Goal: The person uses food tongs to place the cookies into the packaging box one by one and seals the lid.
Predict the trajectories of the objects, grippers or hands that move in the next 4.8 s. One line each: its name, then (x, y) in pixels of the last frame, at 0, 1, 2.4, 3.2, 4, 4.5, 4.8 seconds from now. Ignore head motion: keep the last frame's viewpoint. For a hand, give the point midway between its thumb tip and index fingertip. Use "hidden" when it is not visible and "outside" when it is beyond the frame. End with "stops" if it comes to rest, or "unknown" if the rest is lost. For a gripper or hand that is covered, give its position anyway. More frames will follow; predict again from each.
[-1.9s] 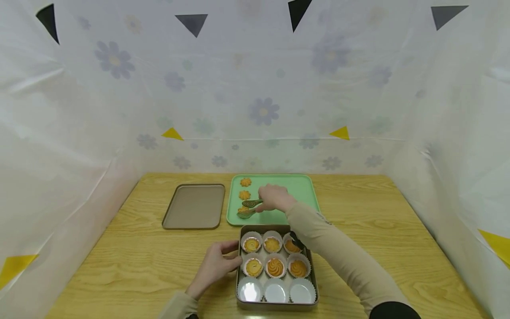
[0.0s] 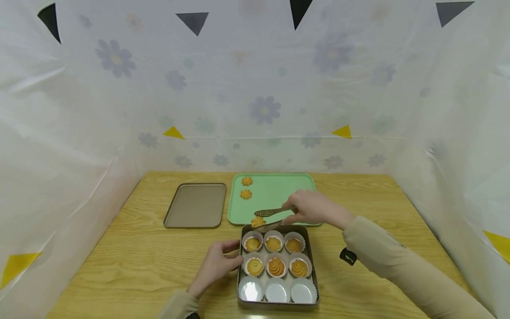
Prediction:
metal food tongs: hidden (279, 253) (273, 265) (273, 265) (273, 266) (279, 255) (283, 243)
flower-shaped cookie: hidden (255, 272) (252, 289) stops

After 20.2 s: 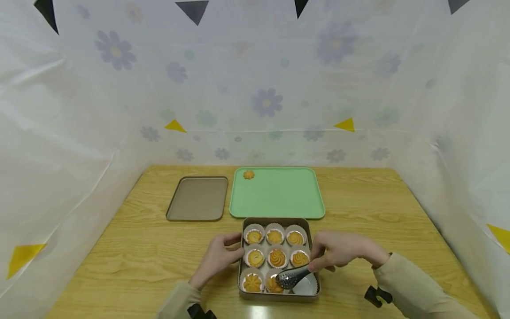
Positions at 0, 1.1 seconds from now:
metal food tongs: (304, 270) (286, 182)
right hand: (314, 273) (293, 190)

